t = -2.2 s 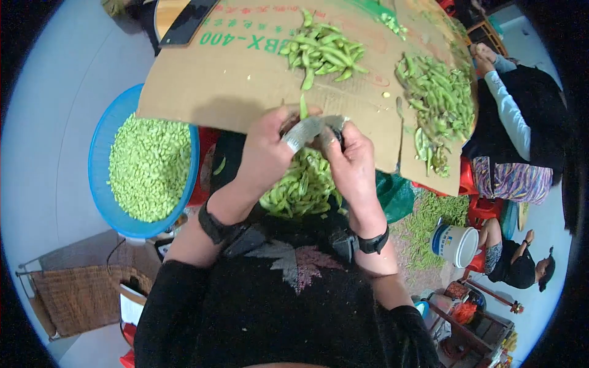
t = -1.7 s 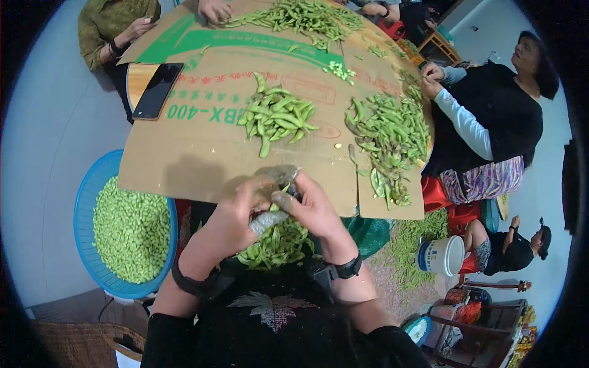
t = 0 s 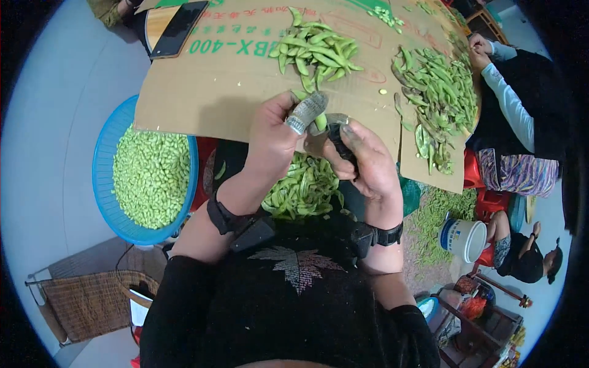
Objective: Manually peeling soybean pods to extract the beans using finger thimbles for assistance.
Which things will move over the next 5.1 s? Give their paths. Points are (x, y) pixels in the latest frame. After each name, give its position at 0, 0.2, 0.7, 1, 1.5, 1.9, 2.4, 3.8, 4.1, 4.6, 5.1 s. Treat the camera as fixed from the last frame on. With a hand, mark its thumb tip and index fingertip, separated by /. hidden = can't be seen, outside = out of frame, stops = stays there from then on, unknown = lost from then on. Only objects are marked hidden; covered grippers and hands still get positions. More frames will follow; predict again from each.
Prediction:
green soybean pod: (315, 112) (317, 121) (316, 120) (321, 123) (344, 171) (316, 227) hidden hidden hidden hidden hidden
green soybean pod: (307, 83) (307, 83) (307, 83) (307, 83) (307, 83) (307, 83) (319, 101) (323, 117) (330, 146) (327, 193) hidden
green soybean pod: hidden hidden hidden hidden hidden hidden hidden (322, 87) (322, 87) (322, 87) (331, 130)
left hand: (316, 112)/(317, 106) (319, 123)/(322, 118) (323, 135)/(319, 120) (315, 138)/(324, 111) (316, 163)/(337, 128) (247, 106)/(256, 99) (295, 123)/(310, 99) (314, 137)/(314, 119) (317, 151)/(310, 109) (280, 120)/(281, 117) (308, 134)/(322, 110)
right hand: (344, 126)/(322, 132) (334, 135)/(320, 139) (333, 135)/(323, 135) (339, 136)/(326, 137) (337, 139)/(334, 119) (316, 121)/(321, 109) (330, 108)/(334, 115) (333, 134)/(324, 137) (346, 129)/(344, 103) (323, 161)/(311, 146) (339, 121)/(345, 119)

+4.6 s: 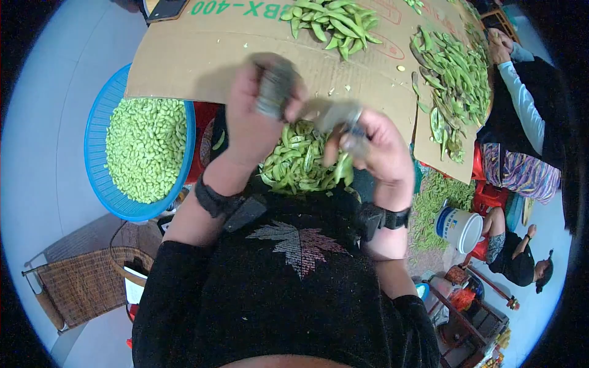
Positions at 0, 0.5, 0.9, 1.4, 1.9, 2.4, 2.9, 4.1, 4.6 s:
green soybean pod: (343, 51) (351, 98) (354, 136) (338, 99) (340, 111) (329, 89) hidden hidden hidden
green soybean pod: hidden hidden hidden (357, 48) (357, 48) (357, 48) (351, 62) (337, 104) (337, 83)
left hand: (295, 82)/(296, 79) (323, 101)/(341, 76) (325, 110)/(334, 89) (323, 96)/(333, 85) (327, 99)/(336, 91) (312, 103)/(324, 81) (318, 101)/(333, 82) (322, 98)/(330, 84) (327, 90)/(342, 66)
right hand: (340, 131)/(327, 115) (356, 91)/(362, 90) (385, 101)/(369, 102) (359, 110)/(337, 110) (354, 113)/(340, 112) (361, 63)/(362, 67) (366, 79)/(356, 83) (345, 110)/(333, 113) (350, 85)/(344, 89)

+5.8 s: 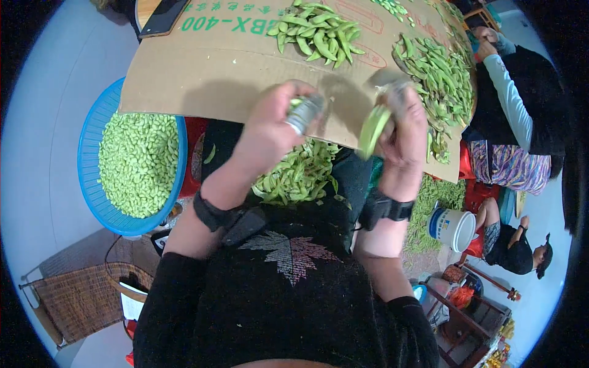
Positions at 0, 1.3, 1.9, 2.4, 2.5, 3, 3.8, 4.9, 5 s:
green soybean pod: (372, 131) (296, 89) (286, 85) (290, 81) (299, 85) (334, 109) (361, 116) hidden hidden
left hand: (306, 115)/(312, 98) (314, 96)/(322, 82) (291, 94)/(297, 90) (306, 100)/(304, 86) (304, 103)/(303, 89) (324, 121)/(336, 82) (325, 113)/(328, 93) (304, 111)/(316, 99) (300, 108)/(313, 95)
right hand: (379, 97)/(370, 92) (331, 105)/(328, 95) (316, 107)/(298, 110) (316, 108)/(312, 108) (322, 107)/(314, 108) (362, 94)/(345, 100) (373, 95)/(365, 91) (322, 110)/(330, 103) (319, 108)/(327, 100)

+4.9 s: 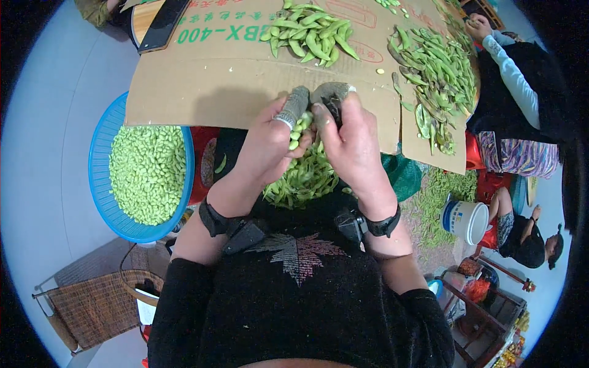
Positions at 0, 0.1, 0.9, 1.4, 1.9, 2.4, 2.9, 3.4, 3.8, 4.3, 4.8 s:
green soybean pod: (332, 57) (332, 57) (329, 58) (312, 107) (312, 110) (312, 100) (323, 125) (327, 135) (321, 206) stops
green soybean pod: (347, 48) (347, 48) (347, 48) (347, 48) (347, 48) (347, 48) (347, 48) (347, 48) (348, 48) (336, 110) (310, 108)
left hand: (301, 114)/(312, 101) (297, 112)/(309, 97) (142, 127)/(130, 118) (300, 113)/(307, 98) (309, 113)/(313, 99) (323, 115)/(318, 109) (317, 134)/(327, 93) (311, 129)/(322, 111) (257, 85)/(269, 89) (326, 131)/(341, 105) (298, 101)/(304, 90)
right hand: (318, 112)/(325, 104) (315, 110)/(323, 101) (337, 58)/(347, 59) (332, 111)/(323, 112) (330, 118)/(314, 126) (330, 124)/(326, 124) (333, 112)/(336, 88) (337, 99)/(331, 91) (355, 58)/(360, 48) (345, 103)/(337, 111) (340, 113)/(319, 110)

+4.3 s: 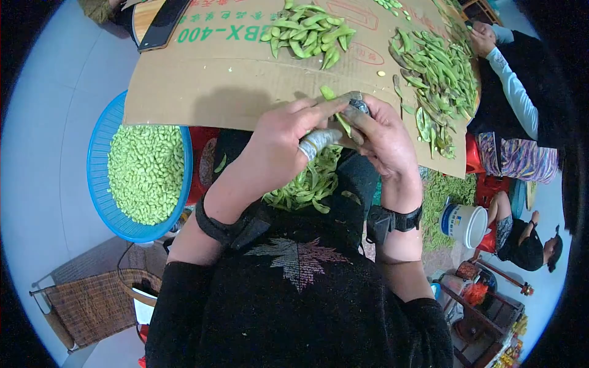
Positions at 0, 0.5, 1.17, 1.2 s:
green soybean pod: (337, 112) (311, 109) (311, 121) (311, 120)
left hand: (326, 134)/(343, 107) (298, 102)/(305, 92) (307, 98)/(313, 104) (306, 98)/(313, 104)
right hand: (346, 106)/(339, 113) (341, 115)/(320, 112) (329, 123)/(313, 129) (329, 122)/(313, 129)

